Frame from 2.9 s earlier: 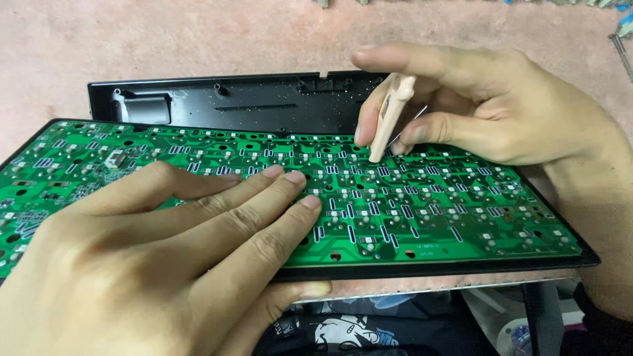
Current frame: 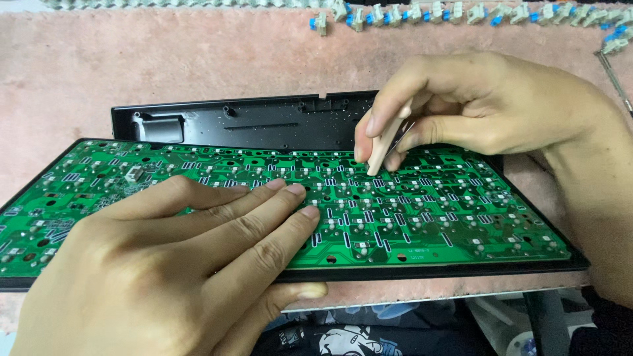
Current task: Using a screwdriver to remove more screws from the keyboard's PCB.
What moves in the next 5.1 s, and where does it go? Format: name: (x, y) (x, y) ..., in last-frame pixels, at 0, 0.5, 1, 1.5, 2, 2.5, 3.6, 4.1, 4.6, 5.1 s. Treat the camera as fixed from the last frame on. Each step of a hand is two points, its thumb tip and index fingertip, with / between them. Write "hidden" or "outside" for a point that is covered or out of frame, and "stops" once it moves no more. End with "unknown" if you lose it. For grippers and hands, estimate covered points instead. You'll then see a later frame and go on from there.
green keyboard PCB in black frame: hidden hidden (281, 225) (305, 226) (293, 229) (281, 236) (272, 230) (270, 231) (273, 228) (284, 229)
pink and silver nail clipper: (390, 136) (394, 144) (396, 156) (404, 158) (407, 155) (394, 157) (370, 150) (366, 146) (371, 147) (380, 152)
right hand: (402, 131)/(373, 133) (392, 137)/(391, 143) (390, 148)/(391, 155) (400, 160)/(402, 161) (401, 167)/(388, 168) (400, 184)/(372, 180) (383, 172)/(361, 170) (384, 172)/(368, 179) (391, 175)/(367, 174) (387, 173)/(377, 175)

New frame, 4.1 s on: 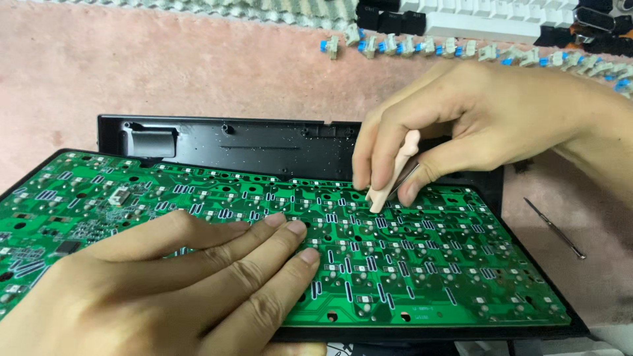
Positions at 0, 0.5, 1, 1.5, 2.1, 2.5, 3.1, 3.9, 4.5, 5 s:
green keyboard PCB in black frame: (267, 247) (270, 244) (282, 247) (282, 244) (273, 249) (294, 242) (297, 236) (305, 244) (278, 226) (278, 226)
pink and silver nail clipper: (394, 172) (401, 173) (410, 180) (425, 161) (586, 108) (566, 127) (547, 132) stops
small silver precision screwdriver: (555, 228) (555, 228) (555, 228) (555, 228) (555, 228) (555, 228) (563, 217) (589, 222) (441, 232) (425, 238)
left hand: (266, 332)/(251, 251) (268, 336)/(257, 258) (288, 345)/(275, 267) (305, 346)/(294, 265) (305, 330)/(316, 270) (315, 303)/(329, 266) (336, 336)/(338, 212) (329, 340)/(355, 216) (356, 328)/(355, 212) (317, 326)/(346, 214)
right hand: (400, 196)/(381, 202) (406, 199)/(380, 195) (402, 196)/(391, 197) (426, 202)/(399, 177) (549, 128)/(583, 88) (561, 140)/(587, 123) (554, 218)/(561, 214) (587, 237)/(576, 217) (437, 232)/(423, 221) (418, 231)/(412, 229)

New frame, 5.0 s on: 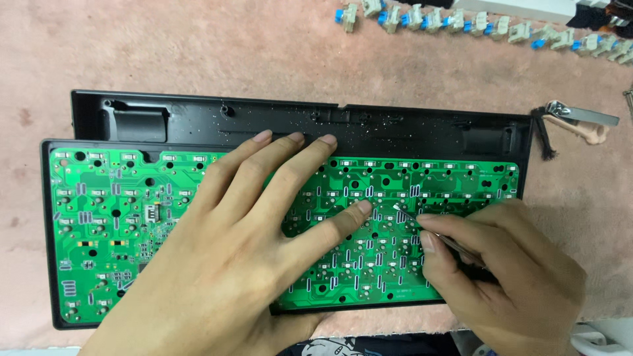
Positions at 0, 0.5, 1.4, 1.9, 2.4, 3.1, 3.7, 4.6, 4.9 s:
left hand: (326, 313)/(362, 211) (341, 311)/(361, 211) (346, 308)/(359, 207) (340, 312)/(360, 207) (341, 310)/(353, 207) (331, 313)/(354, 207) (342, 308)/(354, 208) (339, 313)/(355, 209) (339, 313)/(357, 210)

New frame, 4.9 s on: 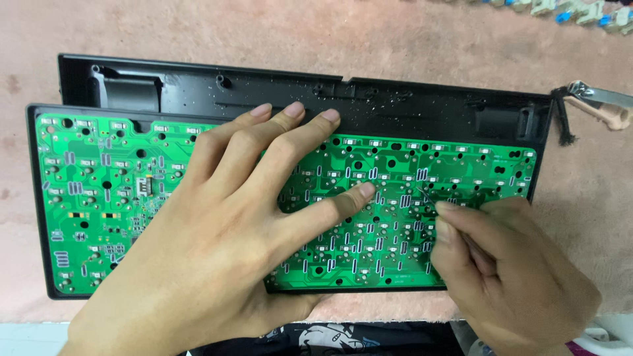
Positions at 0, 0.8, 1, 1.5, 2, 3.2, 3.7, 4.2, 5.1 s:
small silver precision screwdriver: (461, 233) (518, 242) (549, 240) (577, 212) (539, 247) (520, 203) (511, 218) (502, 217) (506, 236)
left hand: (338, 302)/(362, 197) (337, 315)/(371, 208) (340, 317)/(374, 210) (358, 327)/(382, 207) (418, 337)/(421, 215) (410, 342)/(385, 142) (397, 326)/(388, 151) (408, 314)/(367, 188) (413, 320)/(393, 180)
right hand: (447, 216)/(444, 202) (487, 222)/(479, 206) (516, 213)/(511, 195) (573, 203)/(567, 169) (499, 228)/(498, 209) (495, 188)/(532, 188) (470, 193)/(514, 208) (458, 189)/(500, 206) (474, 214)/(469, 198)

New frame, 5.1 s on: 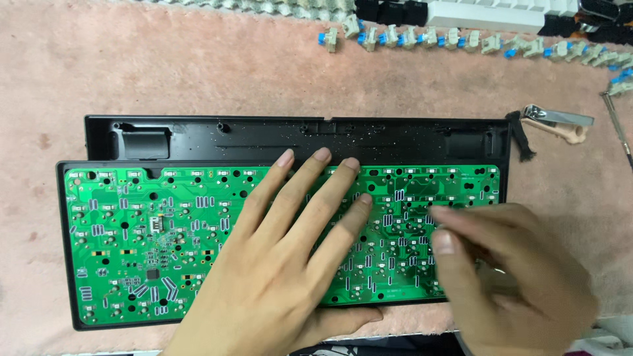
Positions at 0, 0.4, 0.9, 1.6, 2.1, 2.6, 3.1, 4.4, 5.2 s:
small silver precision screwdriver: (469, 242) (428, 243) (432, 247) (429, 248) stops
left hand: (393, 321)/(367, 200) (396, 305)/(394, 225) (399, 308)/(401, 215) (399, 307)/(404, 212) (396, 308)/(399, 217) (395, 304)/(397, 213) (399, 303)/(401, 214) (393, 303)/(394, 213) (395, 305)/(393, 215)
right hand: (441, 225)/(437, 210) (408, 224)/(406, 215) (411, 227)/(411, 216) (416, 224)/(411, 217) (418, 225)/(411, 222) (415, 226)/(409, 222) (418, 224)/(409, 220) (418, 230)/(404, 222) (420, 224)/(409, 219)

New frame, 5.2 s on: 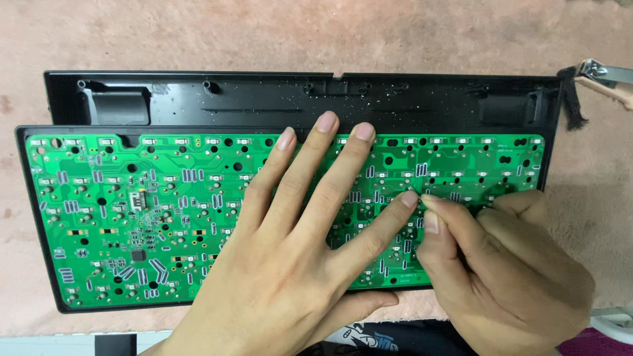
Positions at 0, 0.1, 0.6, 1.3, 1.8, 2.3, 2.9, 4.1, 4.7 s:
small silver precision screwdriver: (450, 233) (450, 236) (462, 227) (452, 233) (445, 232) (443, 231) (442, 229) (618, 185) (565, 217)
left hand: (416, 303)/(417, 198) (410, 303)/(416, 199) (402, 295)/(389, 207) (416, 304)/(414, 198) (418, 299)/(413, 192) (418, 296)/(412, 194) (414, 296)/(411, 193) (397, 246)/(340, 121) (411, 221)/(344, 74)
right hand: (445, 207)/(431, 200) (443, 209)/(430, 206) (448, 205)/(439, 193) (434, 206)/(424, 188) (435, 204)/(423, 196) (430, 208)/(424, 196) (428, 206)/(425, 196) (616, 202)/(598, 169) (532, 196)/(576, 194)

